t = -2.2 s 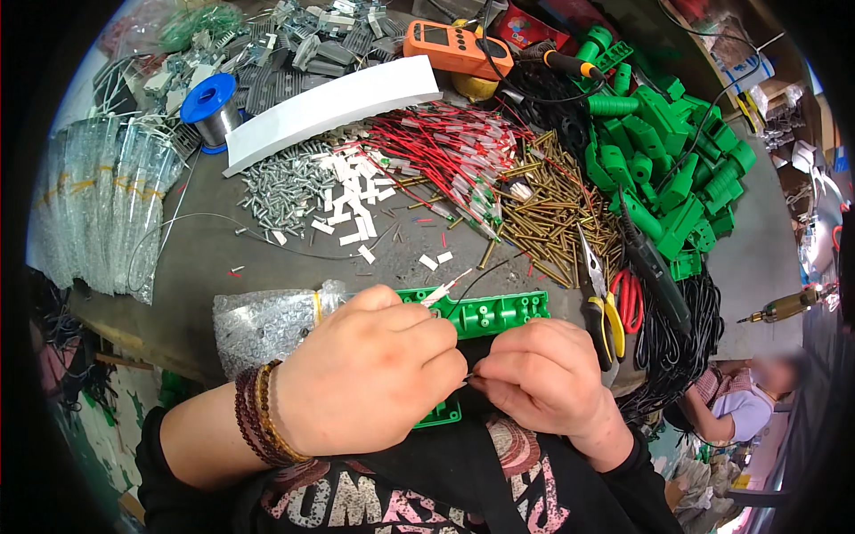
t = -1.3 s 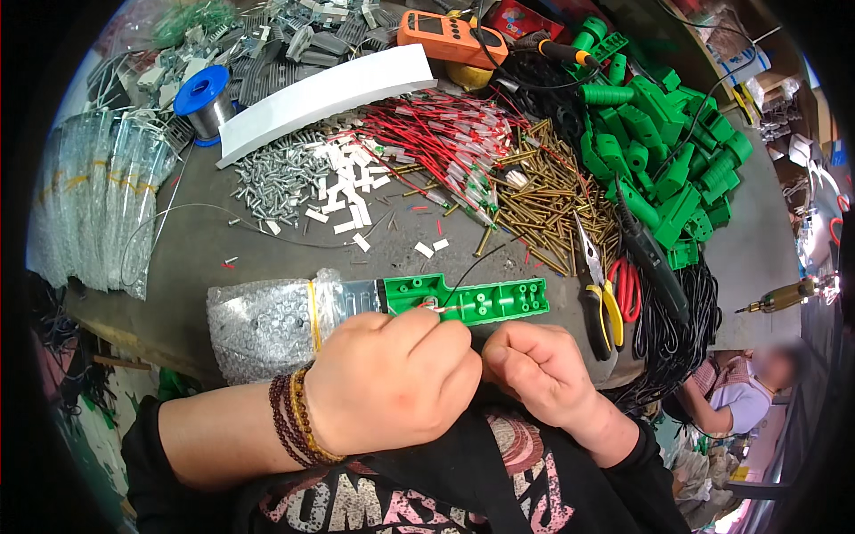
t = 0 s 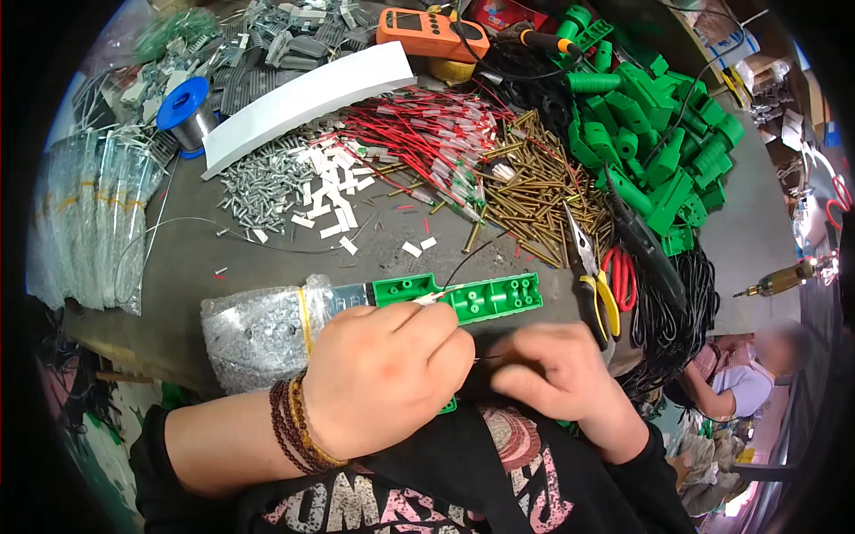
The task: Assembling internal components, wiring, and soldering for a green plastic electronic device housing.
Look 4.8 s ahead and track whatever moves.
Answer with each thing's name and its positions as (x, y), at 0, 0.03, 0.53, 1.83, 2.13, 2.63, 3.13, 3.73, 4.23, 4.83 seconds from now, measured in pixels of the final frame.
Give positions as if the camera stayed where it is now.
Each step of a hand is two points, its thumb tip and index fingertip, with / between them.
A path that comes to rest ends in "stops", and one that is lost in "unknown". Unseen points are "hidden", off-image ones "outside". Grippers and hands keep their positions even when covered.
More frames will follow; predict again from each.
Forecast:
green plastic housing with bubble-wrapped blade: (409, 290) (410, 289) (403, 291) (410, 316) (372, 296) (391, 299) stops
black power cord with plug: hidden hidden hidden hidden (703, 275) (751, 280) (669, 229) (655, 222) (651, 229) (662, 236)
left hand: (450, 364)/(433, 365) (452, 366)/(437, 364) (435, 368)/(421, 364) (364, 368)/(382, 292) (315, 356)/(320, 269) (625, 449)/(658, 334) (497, 423)/(499, 409) (482, 175)/(474, 161) (474, 163)/(465, 152) (452, 423)/(449, 406)
right hand: (484, 381)/(495, 369) (482, 379)/(495, 362) (449, 361)/(484, 364) (711, 282)/(716, 291) (710, 281)/(721, 287) (773, 245)/(752, 223) (543, 383)/(550, 353) (505, 383)/(508, 373) (498, 384)/(496, 367) (498, 410)/(474, 381)

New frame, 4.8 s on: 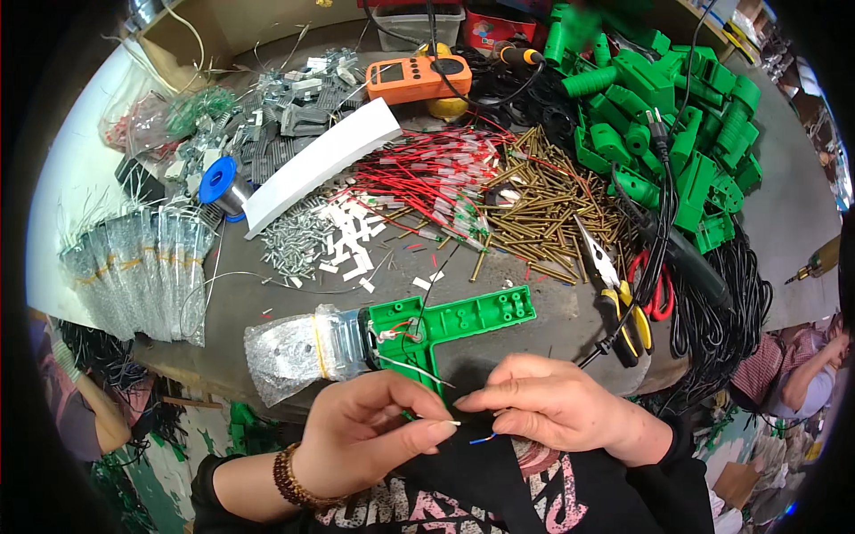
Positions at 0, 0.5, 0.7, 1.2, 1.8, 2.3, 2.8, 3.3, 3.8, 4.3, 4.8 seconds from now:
black power cord with plug: (663, 234) (664, 239) (662, 239) (664, 243) (648, 236) (622, 242) (620, 232) (614, 227) (600, 222) (605, 225) (596, 228)
small white insulating sleeve: (452, 423) (471, 423) (471, 424) (485, 426) (486, 444) hidden hidden hidden hidden hidden hidden
left hand: (440, 434)/(438, 418) (454, 434)/(446, 427) (456, 435)/(448, 431) (465, 435)/(474, 434) (465, 458)/(458, 444) (412, 439)/(387, 412) (393, 464)/(378, 432) (422, 379)/(426, 364) (424, 382)/(432, 364) (431, 387)/(433, 371) (431, 394)/(433, 378)
right hand: (494, 426)/(471, 398) (501, 441)/(483, 413) (501, 431)/(508, 418) (489, 439)/(494, 411) (502, 463)/(484, 413) (486, 421)/(468, 404) (474, 437)/(464, 416) (464, 387)/(464, 382) (462, 364)/(465, 359) (467, 376)/(470, 369) (470, 395)/(465, 387)

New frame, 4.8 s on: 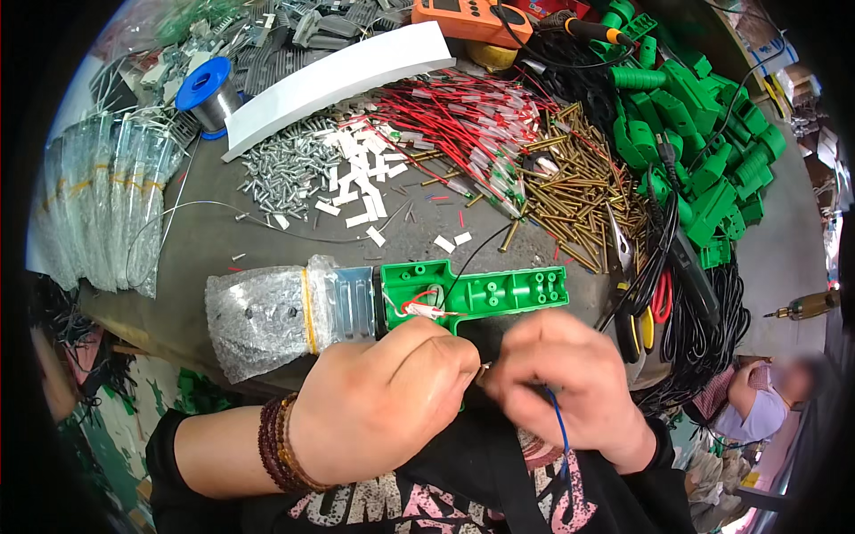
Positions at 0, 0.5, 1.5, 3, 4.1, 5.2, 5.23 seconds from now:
black power cord with plug: (668, 230) (665, 230) (673, 218) (669, 207) (666, 199) stops
left hand: (449, 382)/(463, 366) (462, 392)/(462, 377) (492, 288)/(502, 267) (488, 313)/(489, 304) (491, 317)/(488, 312) (493, 329)/(489, 324) (492, 329)/(488, 324)
right hand: (499, 387)/(500, 379) (489, 386)/(494, 371) (513, 306)/(512, 295) (514, 297)/(538, 279) (519, 297)/(547, 307) (513, 327)/(540, 306) (511, 329)/(540, 309)

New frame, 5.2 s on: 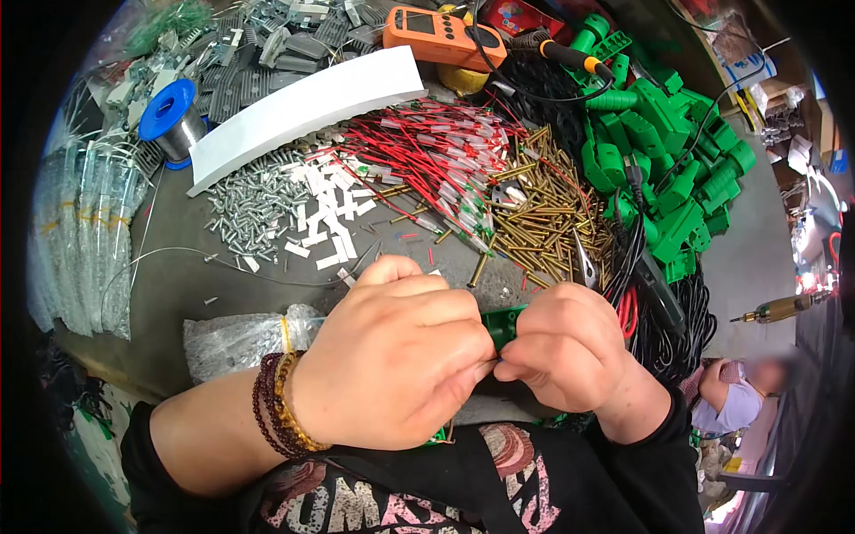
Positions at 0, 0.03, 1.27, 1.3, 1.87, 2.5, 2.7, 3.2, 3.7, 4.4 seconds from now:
black power cord with plug: (635, 240) (633, 239) (634, 236) (634, 236) (632, 231) (644, 236) (640, 215) (642, 240) (638, 240) (637, 246)
small white insulating sleeve: hidden hidden hidden hidden hidden hidden (523, 280) (546, 339) (491, 361) hidden
left hand: (469, 367)/(465, 364) (468, 367)/(464, 364) (473, 361)/(467, 358) (472, 362)/(466, 359) (481, 369)/(485, 357) (483, 370)/(486, 354) (482, 364)/(486, 349) (476, 364)/(482, 355) (485, 362)/(490, 318) (435, 361)/(435, 289)
right hand: (487, 363)/(513, 345) (486, 365)/(513, 347) (548, 375)/(546, 331) (536, 374)/(540, 323) (463, 267)/(478, 257) (401, 209)/(398, 197) (533, 287)/(532, 269) (545, 350)/(544, 332) (506, 367)/(499, 352) (562, 352)/(569, 341)

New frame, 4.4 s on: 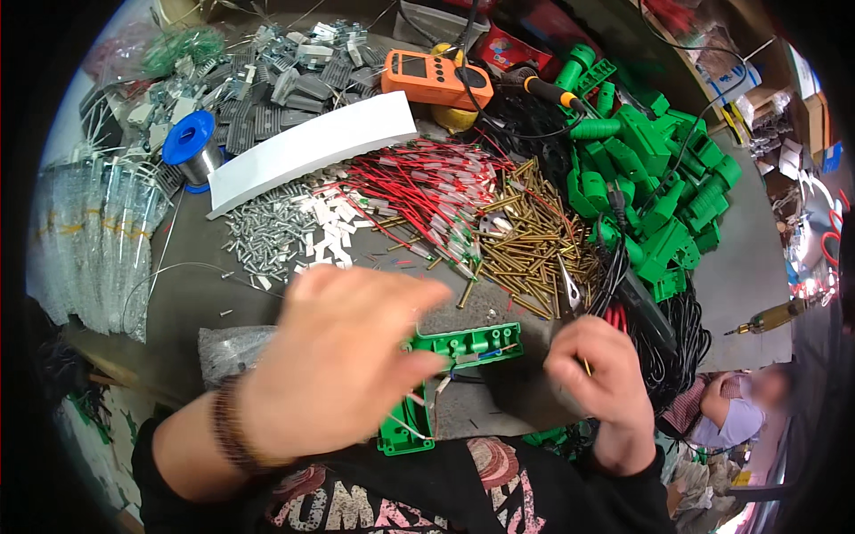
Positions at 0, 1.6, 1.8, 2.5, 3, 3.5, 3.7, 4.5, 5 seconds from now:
black power cord with plug: (615, 267) (490, 353) stops
black and yellow soldering iron: (533, 84) (642, 202) (549, 337) (543, 334) (542, 343) (536, 340) (555, 333) (543, 334) (604, 273)
thin silver solder wire: (196, 264) (157, 296) (164, 294) (165, 291) (166, 291) (169, 290) (167, 291) (157, 289) (146, 233)
left hand: (424, 372)/(424, 308) (341, 451)/(327, 446) (344, 441)/(330, 439) (352, 437)/(338, 432) (351, 439)/(340, 431) (358, 438)/(348, 431) (353, 441)/(342, 433) (342, 431)/(325, 428) (363, 358)/(360, 359)
right hand: (547, 368)/(553, 358) (725, 152)/(692, 113) (687, 239)/(622, 191) (701, 262)/(625, 204) (703, 271)/(628, 208) (697, 269)/(620, 210) (696, 262)/(638, 207) (696, 267)/(628, 207) (697, 230)/(657, 192)

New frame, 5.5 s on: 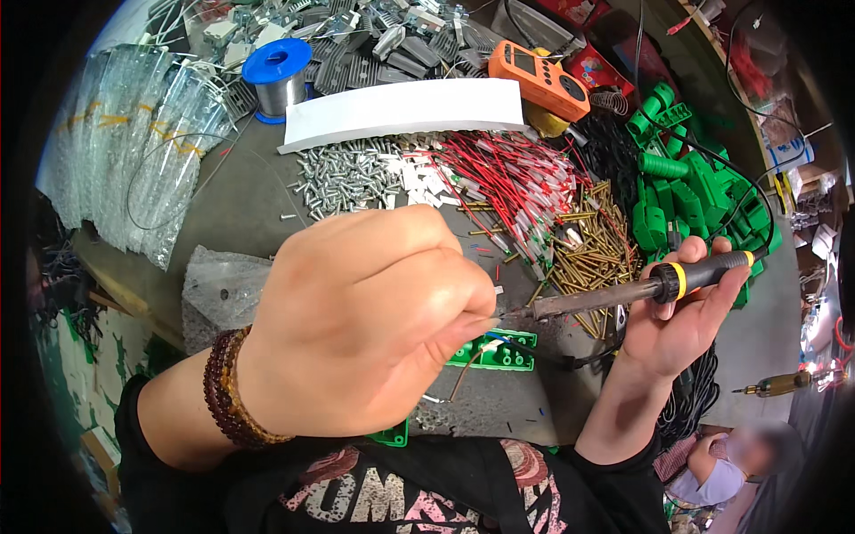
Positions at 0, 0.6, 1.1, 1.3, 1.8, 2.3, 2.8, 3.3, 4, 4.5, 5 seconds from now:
black and yellow soldering iron: (672, 282) (675, 280) (676, 281) (683, 283) (693, 311) (625, 321) (637, 299) (646, 289) (630, 291) (691, 286) (635, 118)
thin silver solder wire: (218, 136) (230, 147) (234, 151) (216, 156) (197, 187) (206, 178) (201, 166) (204, 166) (276, 194) stops
left hand: (470, 315)/(464, 309) (471, 305)/(465, 299) (474, 306)/(471, 298) (462, 307)/(464, 294) (336, 390)/(332, 389) (380, 406)/(368, 397) (393, 373)/(369, 358) (392, 345)/(376, 335) (337, 209)/(365, 153) (374, 42)/(378, 27) (384, 38)/(384, 31)
right hand: (747, 276)/(722, 235) (751, 276)/(724, 236) (753, 279)/(724, 236) (756, 280)/(728, 238) (758, 296)/(732, 250) (723, 292)/(684, 241) (724, 285)/(689, 241) (727, 286)/(694, 238) (721, 284)/(689, 241) (772, 296)/(753, 249) (639, 140)/(653, 113)

